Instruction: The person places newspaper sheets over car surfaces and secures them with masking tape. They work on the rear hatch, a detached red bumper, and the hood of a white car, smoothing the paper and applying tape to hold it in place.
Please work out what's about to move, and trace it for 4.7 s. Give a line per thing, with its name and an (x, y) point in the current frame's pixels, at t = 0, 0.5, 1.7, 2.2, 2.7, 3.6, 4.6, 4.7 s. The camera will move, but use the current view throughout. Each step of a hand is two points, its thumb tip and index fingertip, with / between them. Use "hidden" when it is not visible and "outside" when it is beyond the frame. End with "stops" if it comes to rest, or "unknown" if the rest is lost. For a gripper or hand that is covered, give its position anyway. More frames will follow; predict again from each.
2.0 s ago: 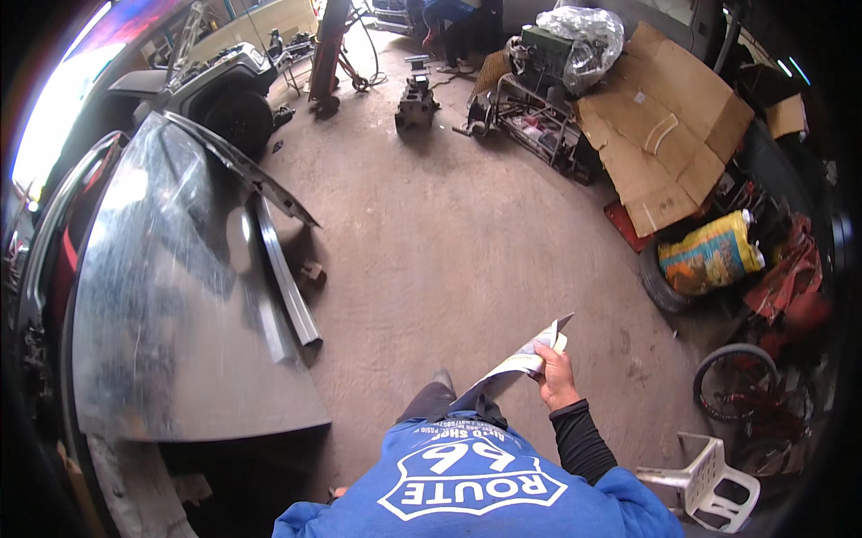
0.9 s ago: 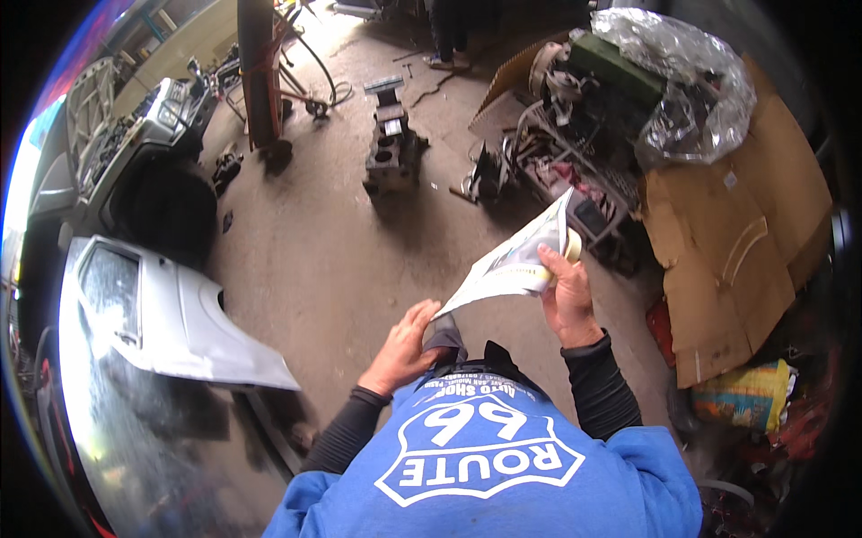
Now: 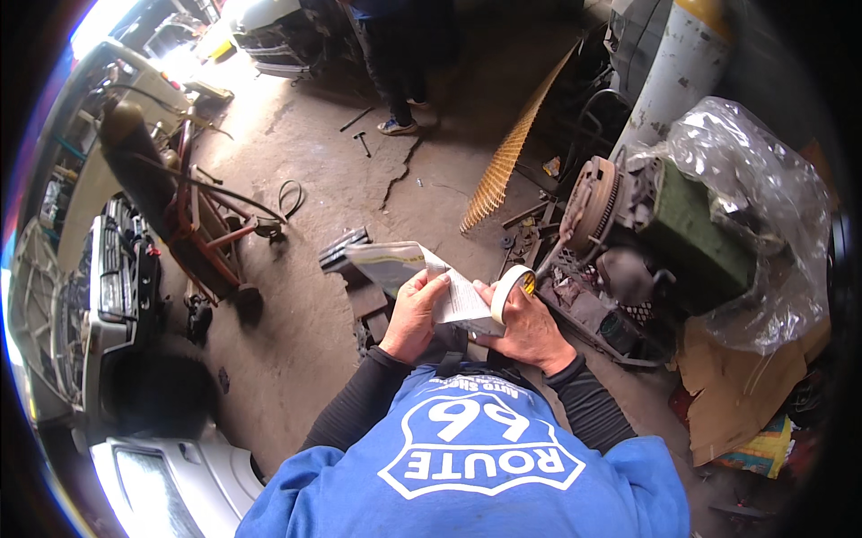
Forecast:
masking tape roll: (513, 292) (478, 81) outside outside outside outside outside outside
folded STAR newspaper: (428, 282) (432, 143) outside outside outside outside outside outside
left hand: (444, 279)/(450, 277) (363, 131)/(357, 135) outside outside outside outside outside outside
right hand: (482, 338)/(478, 283) (465, 98)/(461, 95) outside outside outside outside outside outside

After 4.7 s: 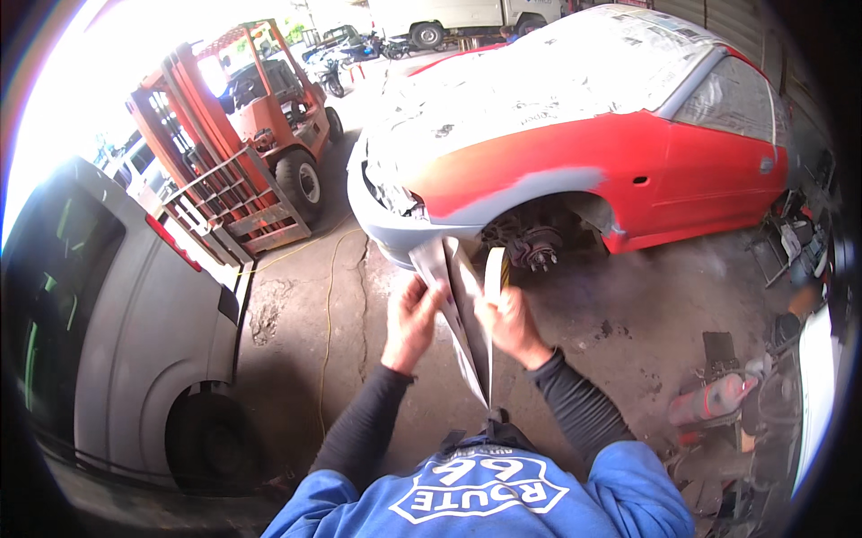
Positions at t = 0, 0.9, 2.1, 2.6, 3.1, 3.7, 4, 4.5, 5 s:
masking tape roll: (496, 274) (540, 51) (541, 62) (518, 17) (694, 37) (667, 145) (653, 137) (631, 144) (625, 139)
folded STAR newspaper: (455, 309) (512, 97) (513, 107) stops
Lifestyle newspaper sheet with color photos: hidden (424, 74) (413, 38) (499, 17) (567, 69) (586, 172) (571, 159) (550, 176) (549, 171)
left hand: (442, 284)/(445, 281) (425, 109)/(416, 114) (400, 23)/(396, 15) (472, 25)/outside (470, 149)/(472, 145) (479, 170)/(476, 169) (455, 174)/(454, 173) (436, 187)/(435, 192) (429, 186)/(426, 188)
right hand: (478, 302)/(481, 310) (528, 66)/(530, 61) (527, 72)/(525, 65) (493, 14)/(489, 2) (673, 33)/(673, 27) (647, 143)/(647, 145) (634, 140)/(633, 142) (612, 152)/(616, 155) (610, 149)/(614, 150)

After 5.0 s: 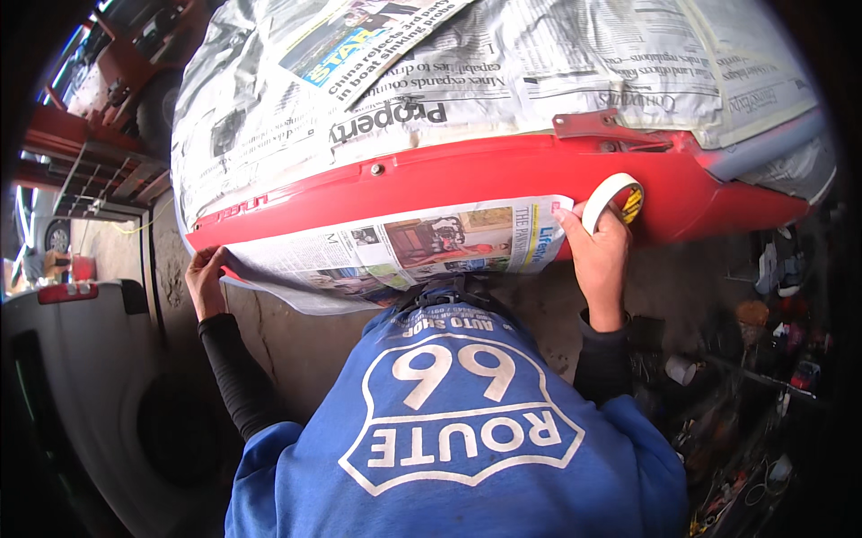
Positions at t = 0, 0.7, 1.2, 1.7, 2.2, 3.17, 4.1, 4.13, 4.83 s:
masking tape roll: (613, 203) (411, 135) (380, 147) (378, 127) (385, 122) (474, 167) (330, 248) (331, 248) (451, 233)
Lifestyle newspaper sheet with color photos: (397, 253) (256, 256) stops
left hand: (220, 250)/(219, 248) (382, 181)/(359, 132) (402, 199)/(364, 157) (373, 173)/(349, 161) (345, 175)/(341, 158) (187, 245)/(189, 248) (223, 242)/(226, 245) (223, 241)/(226, 244) (246, 254)/(221, 237)
right hand: (563, 216)/(575, 216) (421, 209)/(401, 184) (397, 210)/(381, 183) (383, 187)/(373, 167) (383, 187)/(367, 164) (496, 190)/(416, 139) (364, 271)/(323, 257) (364, 269)/(323, 256) (472, 263)/(427, 240)

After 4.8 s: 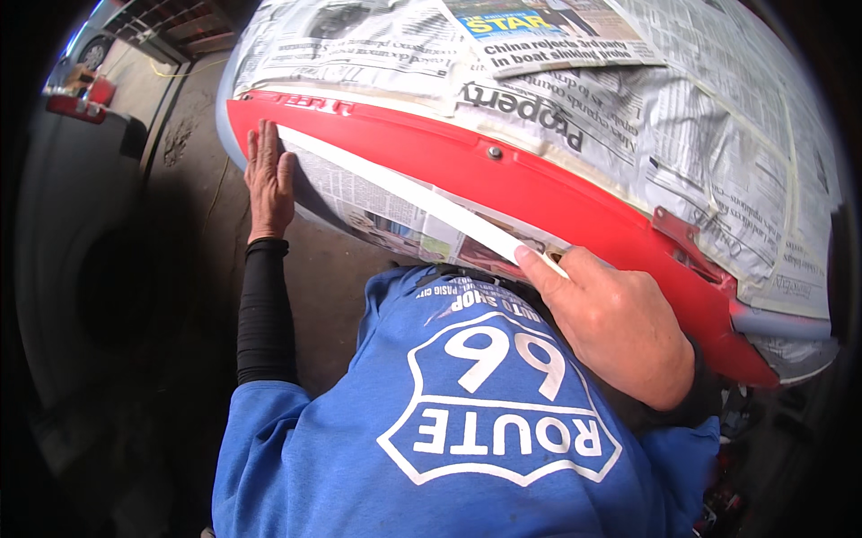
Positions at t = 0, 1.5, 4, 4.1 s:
masking tape roll: (552, 262) (680, 341) (787, 414) (785, 415)
Lifestyle newspaper sheet with color photos: (418, 222) (418, 222) (482, 211) (484, 209)
left hand: (289, 153)/(270, 122) (508, 264)/(512, 190) (297, 118)/(286, 107) (298, 118)/(290, 106)
right hand: (554, 299)/(526, 256) (674, 354)/(669, 327) (800, 389)/(806, 365) (793, 367)/(800, 345)

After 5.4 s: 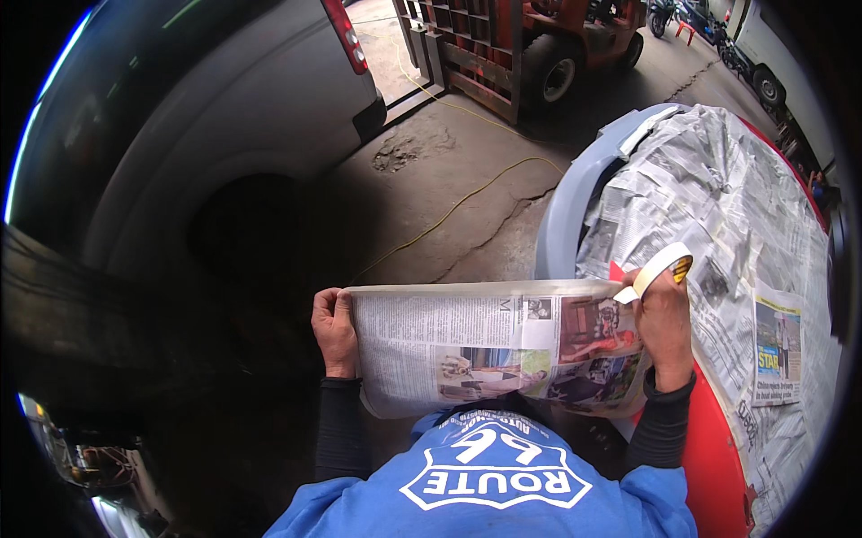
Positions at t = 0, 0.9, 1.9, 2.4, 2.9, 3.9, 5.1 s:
masking tape roll: (663, 269) (534, 45) outside outside outside outside (316, 9)
Lifestyle newspaper sheet with color photos: (498, 347) (454, 80) (389, 4) (355, 6) (335, 13) (337, 16) (319, 21)
left hand: (346, 293)/(348, 296) (364, 77)/(364, 82) (330, 15)/(330, 18) (314, 5)/(313, 7) (300, 15)/(300, 17) (312, 25)/(312, 27) (314, 33)/(314, 34)
right hand: (642, 295)/(636, 285) (521, 59)/(519, 55) outside (382, 1)/(382, 1) (360, 3)/(363, 3) (361, 5)/(360, 5) (319, 11)/(318, 11)

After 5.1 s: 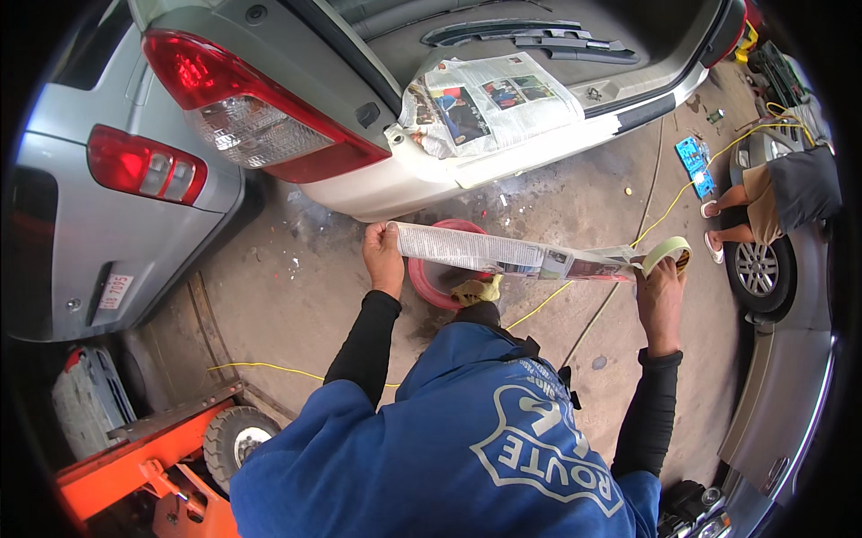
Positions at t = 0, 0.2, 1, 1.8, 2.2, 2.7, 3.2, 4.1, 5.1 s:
masking tape roll: (665, 257) (643, 223) (459, 247) (362, 261) (358, 259) (359, 262) (370, 266) (361, 277) (352, 279)
Lifestyle newspaper sheet with color photos: (512, 256) (494, 245) (333, 193) (333, 173) (331, 183) (310, 197) (311, 212) (300, 220) (300, 221)
left hand: (390, 225)/(392, 226) (354, 237)/(355, 238) (376, 35)/(378, 28) (421, 99)/(423, 88) (356, 178)/(378, 163) (342, 176)/(358, 152) (346, 178)/(354, 148) (334, 185)/(344, 163) (346, 168)/(363, 159)
right hand: (639, 271)/(639, 263) (617, 246)/(620, 241) (419, 249)/(416, 223) (332, 254)/(324, 254) (331, 251)/(325, 251) (332, 256)/(326, 258) (346, 264)/(337, 263) (337, 277)/(326, 276) (328, 280)/(318, 275)

